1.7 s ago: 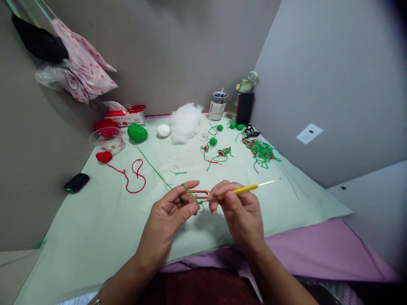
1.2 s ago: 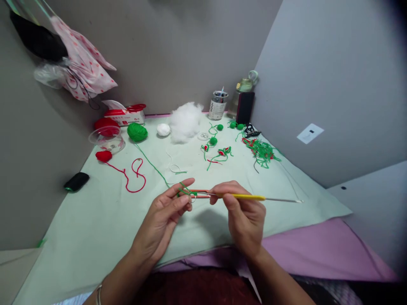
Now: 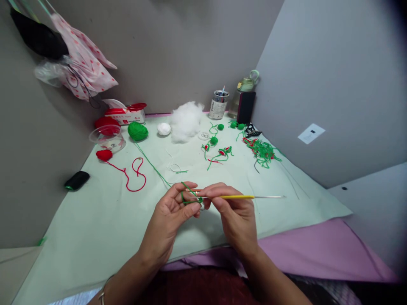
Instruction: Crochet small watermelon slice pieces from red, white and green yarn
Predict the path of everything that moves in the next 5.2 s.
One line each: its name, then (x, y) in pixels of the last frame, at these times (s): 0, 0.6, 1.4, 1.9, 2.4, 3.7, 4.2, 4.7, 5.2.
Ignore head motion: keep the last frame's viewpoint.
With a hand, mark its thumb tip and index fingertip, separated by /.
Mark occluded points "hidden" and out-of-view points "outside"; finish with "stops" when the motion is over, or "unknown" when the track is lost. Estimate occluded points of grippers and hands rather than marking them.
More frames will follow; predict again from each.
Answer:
yellow-handled crochet hook: (237, 197) (233, 193) (228, 194) (224, 196) (221, 194) (222, 196) (226, 197) (222, 189) (225, 192)
small green crochet piece with working yarn: (200, 201) (200, 201) (199, 200) (197, 199) (196, 197) (197, 197) (199, 197) (202, 194) (201, 193)
left hand: (203, 201)/(198, 189) (193, 196)/(198, 182) (200, 196)/(193, 177) (198, 198)/(193, 180) (191, 192)/(193, 179) (197, 196)/(194, 178) (200, 197)/(196, 177) (200, 193)/(195, 175) (197, 191)/(195, 176)
right hand: (212, 198)/(206, 197) (214, 194)/(207, 194) (207, 194)/(201, 193) (203, 193)/(199, 190) (201, 193)/(199, 189) (200, 195)/(202, 192) (203, 194)/(205, 192) (205, 188)/(205, 185) (203, 189)/(204, 185)

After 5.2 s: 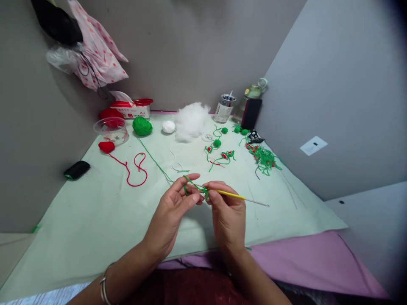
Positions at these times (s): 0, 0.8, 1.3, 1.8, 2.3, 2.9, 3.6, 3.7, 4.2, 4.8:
yellow-handled crochet hook: (230, 195) (232, 204) (232, 206) (232, 194) (229, 199) (227, 199) (229, 203) (229, 204) (233, 198) (232, 200)
small green crochet piece with working yarn: (205, 193) (200, 196) (201, 195) (202, 196) (199, 197) (197, 196) (200, 204) (200, 204) (202, 206) (203, 208)
left hand: (202, 191)/(200, 176) (203, 197)/(203, 179) (202, 194)/(202, 179) (203, 198)/(202, 181) (202, 199)/(199, 181) (199, 196)/(195, 179) (207, 210)/(192, 172) (208, 211)/(192, 172) (209, 210)/(194, 172) (211, 210)/(195, 173)
right hand: (207, 190)/(209, 186) (203, 196)/(205, 192) (203, 197)/(205, 193) (209, 191)/(209, 188) (203, 195)/(201, 191) (202, 197)/(202, 193) (205, 200)/(198, 198) (206, 200)/(199, 199) (216, 198)/(207, 202) (213, 202)/(204, 203)

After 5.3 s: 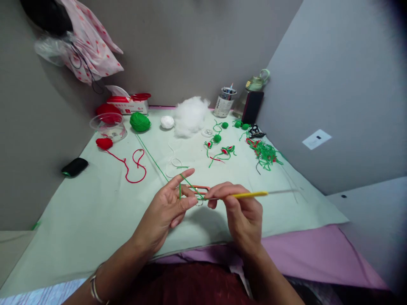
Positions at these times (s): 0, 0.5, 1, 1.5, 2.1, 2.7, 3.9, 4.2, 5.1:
yellow-handled crochet hook: (247, 195) (246, 215) (239, 221) (239, 200) (246, 219) (243, 215) (240, 203) (240, 192) (227, 191)
left hand: (203, 196)/(195, 170) (205, 198)/(201, 177) (207, 198)/(204, 180) (209, 203)/(207, 183) (205, 197)/(206, 184) (206, 197)/(210, 185) (206, 200)/(207, 189) (198, 193)/(201, 184) (199, 193)/(201, 181)
right hand: (227, 194)/(214, 196) (220, 206)/(209, 200) (211, 205)/(204, 198) (216, 196)/(208, 196) (216, 205)/(205, 200) (212, 203)/(206, 196) (217, 198)/(208, 196) (224, 190)/(215, 191) (208, 197)/(214, 194)

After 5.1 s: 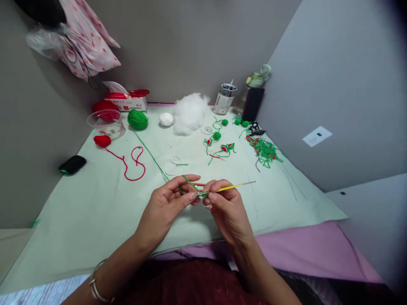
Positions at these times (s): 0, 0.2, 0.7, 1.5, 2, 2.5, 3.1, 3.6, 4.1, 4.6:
yellow-handled crochet hook: (226, 188) (227, 188) (231, 190) (238, 201) (234, 194) (237, 197) (234, 199) (237, 211) (234, 216) (240, 203)
left hand: (198, 190)/(200, 178) (198, 191)/(199, 177) (200, 191)/(200, 179) (202, 194)/(200, 176) (200, 191)/(198, 178) (200, 187)/(198, 173) (192, 193)/(205, 176) (195, 194)/(194, 174) (199, 194)/(194, 172) (200, 194)/(193, 170)
right hand: (207, 194)/(213, 191) (205, 193)/(212, 192) (205, 192)/(211, 191) (204, 192)/(207, 192) (205, 191)/(209, 190) (206, 190)/(210, 191) (203, 193)/(205, 192) (206, 196)/(204, 195) (205, 197)/(200, 195) (213, 193)/(205, 191)

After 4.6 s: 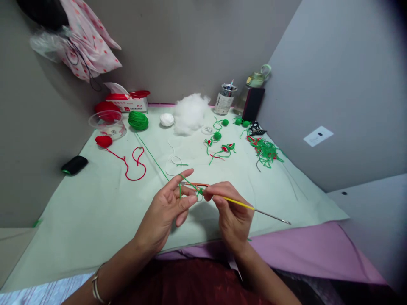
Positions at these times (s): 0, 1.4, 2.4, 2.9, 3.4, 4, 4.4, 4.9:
yellow-handled crochet hook: (240, 203) (243, 207) (244, 187) (249, 203) (245, 193) (220, 250) (249, 204) (228, 235)
small green crochet piece with working yarn: (200, 191) (202, 200) (200, 198) (198, 195) (201, 202) (197, 198) stops
left hand: (201, 194)/(194, 171) (204, 198)/(197, 175) (202, 196)/(197, 179) (199, 194)/(196, 180) (200, 193)/(198, 182) (200, 196)/(196, 179) (201, 194)/(198, 184) (206, 199)/(205, 181)
right hand: (214, 193)/(205, 191) (209, 199)/(202, 196) (224, 191)/(215, 192) (219, 199)/(210, 197) (221, 197)/(212, 197) (200, 215)/(187, 216) (220, 200)/(210, 197) (204, 207)/(196, 200)

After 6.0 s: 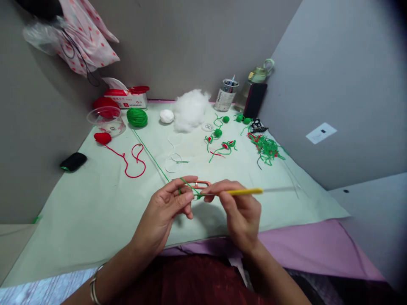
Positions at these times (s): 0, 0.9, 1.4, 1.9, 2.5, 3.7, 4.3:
yellow-handled crochet hook: (244, 191) (229, 228) (237, 198) (213, 241) (220, 229) (237, 191) (238, 188)
left hand: (198, 190)/(199, 179) (203, 194)/(206, 179) (205, 198)/(207, 183) (198, 191)/(198, 176) (202, 196)/(200, 176) (200, 197)/(205, 185) (196, 192)/(199, 181)
right hand: (219, 193)/(208, 192) (204, 203)/(195, 197) (209, 194)/(203, 192) (198, 211)/(184, 210) (200, 202)/(191, 196) (219, 192)/(209, 194) (218, 188)/(210, 188)

